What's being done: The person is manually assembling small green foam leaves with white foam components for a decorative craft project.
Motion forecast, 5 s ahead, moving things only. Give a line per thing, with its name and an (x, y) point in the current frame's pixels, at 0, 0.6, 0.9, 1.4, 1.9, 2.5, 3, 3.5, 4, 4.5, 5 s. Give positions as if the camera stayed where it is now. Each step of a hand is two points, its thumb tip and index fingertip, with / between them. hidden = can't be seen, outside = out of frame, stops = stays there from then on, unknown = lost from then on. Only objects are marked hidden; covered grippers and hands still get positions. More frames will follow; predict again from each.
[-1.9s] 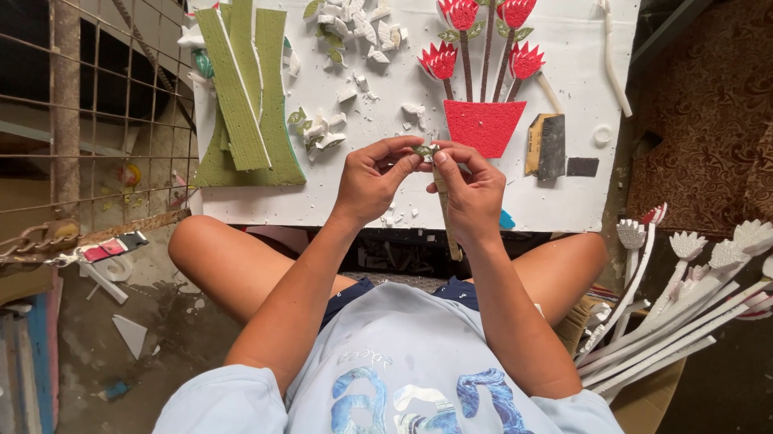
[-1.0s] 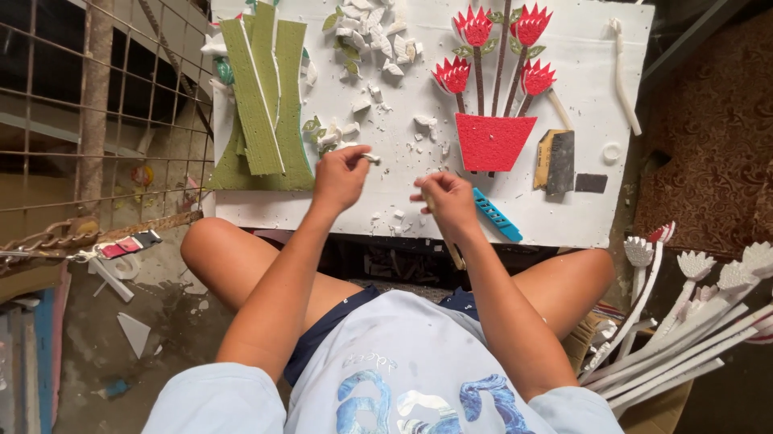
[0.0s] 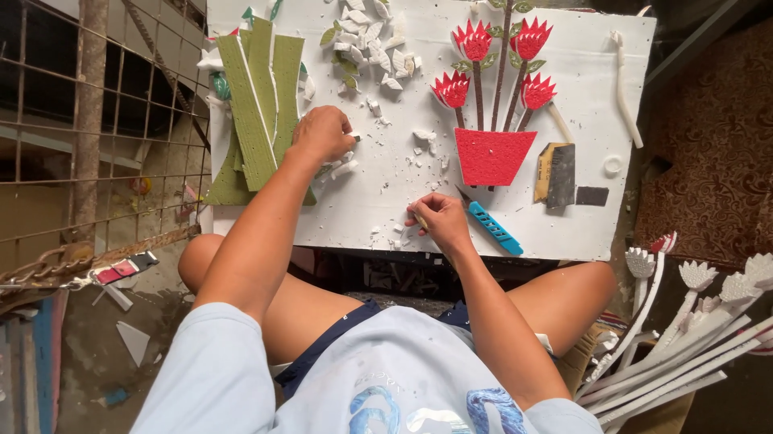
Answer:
small green and white foam leaf: (424, 135) (424, 135) (430, 137) (428, 140) (411, 165) (422, 185) (424, 186) (427, 189) stops
wooden-handled carving knife: (420, 221) (421, 221) (422, 221) (424, 220) (450, 239) hidden hidden hidden hidden hidden hidden
small white foam block: (354, 137) (369, 104) (377, 91) stops
left hand: (345, 141)/(345, 136) (372, 109)/(372, 107) (421, 144)/(425, 136) (420, 133)/(425, 128) (404, 172)/(404, 154) (415, 178)/(418, 166) (416, 186)/(422, 163) (415, 190)/(423, 168) stops
right hand: (413, 208)/(413, 211) (415, 208)/(415, 211) (416, 207)/(414, 209) (416, 206)/(416, 209) (435, 188)/(434, 192) (434, 185)/(432, 187) (449, 180)/(445, 182) (438, 189)/(437, 190) stops

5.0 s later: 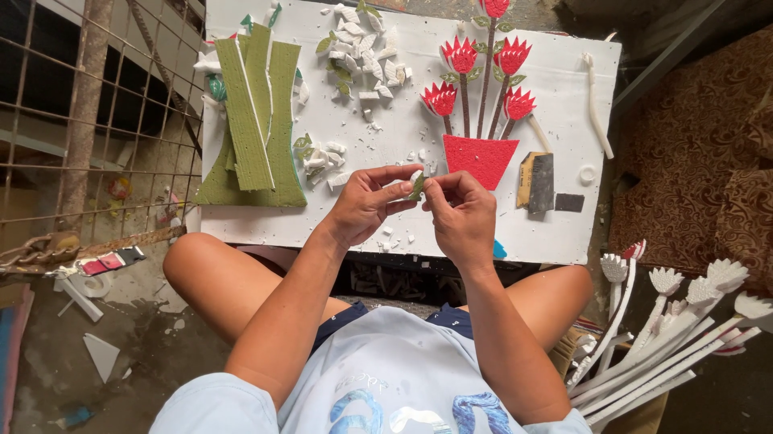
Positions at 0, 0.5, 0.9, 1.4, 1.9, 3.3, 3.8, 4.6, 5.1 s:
left hand: (411, 186)/(417, 167) (410, 185)/(416, 165) (410, 184)/(415, 164) (412, 182)/(415, 161) (413, 185)/(419, 166) (411, 186)/(417, 167) (412, 186)/(419, 167) (406, 176)/(411, 155) (394, 170)/(403, 158)

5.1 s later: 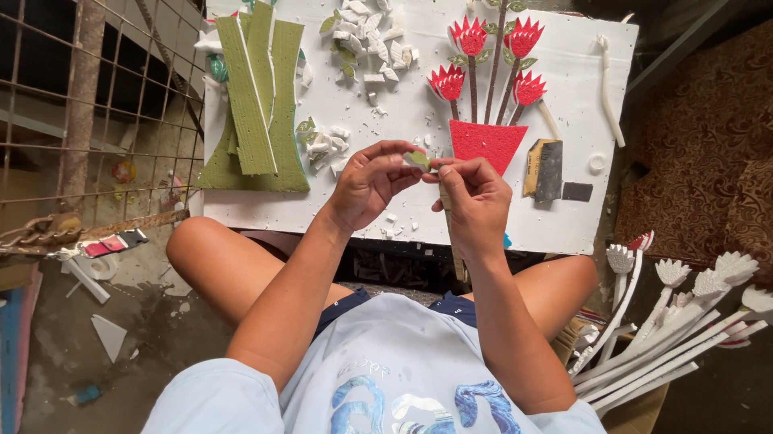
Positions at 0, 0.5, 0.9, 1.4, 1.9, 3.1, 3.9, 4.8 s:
wooden-handled carving knife: (453, 235) (457, 251) (458, 254) hidden hidden (454, 252) (453, 253) (451, 245)
left hand: (400, 155)/(410, 143) (408, 166)/(416, 142) (407, 164)/(416, 145) (407, 167)/(414, 145) (410, 166)/(417, 146) (410, 171)/(416, 148) stops
right hand: (443, 168)/(442, 172) (439, 170)/(438, 173) (432, 165)/(431, 168) (429, 165)/(428, 169) (429, 164)/(428, 168) (427, 169)/(427, 176) (428, 168)/(427, 173) (427, 175)/(427, 182)

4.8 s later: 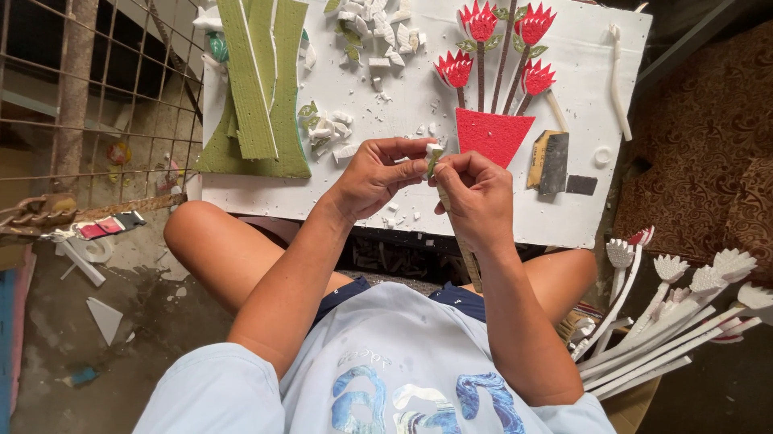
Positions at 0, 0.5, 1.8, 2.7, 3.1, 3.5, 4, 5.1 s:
small green and white foam leaf: (432, 159) (432, 159) (434, 160) (435, 162) (433, 160) (430, 169) (426, 159) (424, 137)
left hand: (425, 164)/(431, 141) (424, 163)/(430, 141) (424, 164)/(430, 142) (424, 165)/(432, 144) (424, 165)/(431, 142) (418, 173)/(426, 150) (415, 157)/(425, 134) (426, 140)/(421, 131)
right hand: (438, 166)/(437, 173) (436, 171)/(437, 179) (434, 174)/(435, 180) (442, 164)/(440, 171) (434, 174)/(434, 181) (450, 164)/(449, 170) (443, 172)/(444, 177) (439, 187)/(440, 199)

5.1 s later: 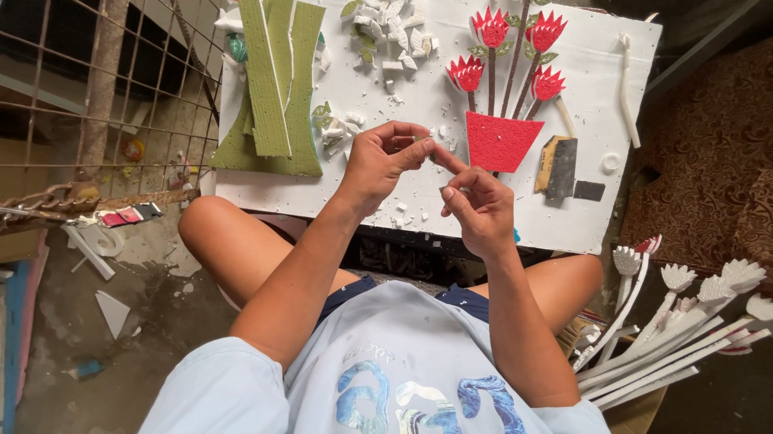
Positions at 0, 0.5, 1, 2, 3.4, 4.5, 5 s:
left hand: (432, 142)/(428, 134) (434, 151)/(428, 119) (427, 154)/(430, 116) (420, 143)/(430, 118) (426, 147)/(431, 128) (425, 152)/(430, 132) (426, 152)/(431, 134)
right hand: (444, 189)/(444, 201) (452, 191)/(451, 201) (436, 197)/(438, 206) (443, 201)/(444, 216) (443, 145)/(440, 151) (439, 153)/(436, 161) (443, 151)/(440, 158)

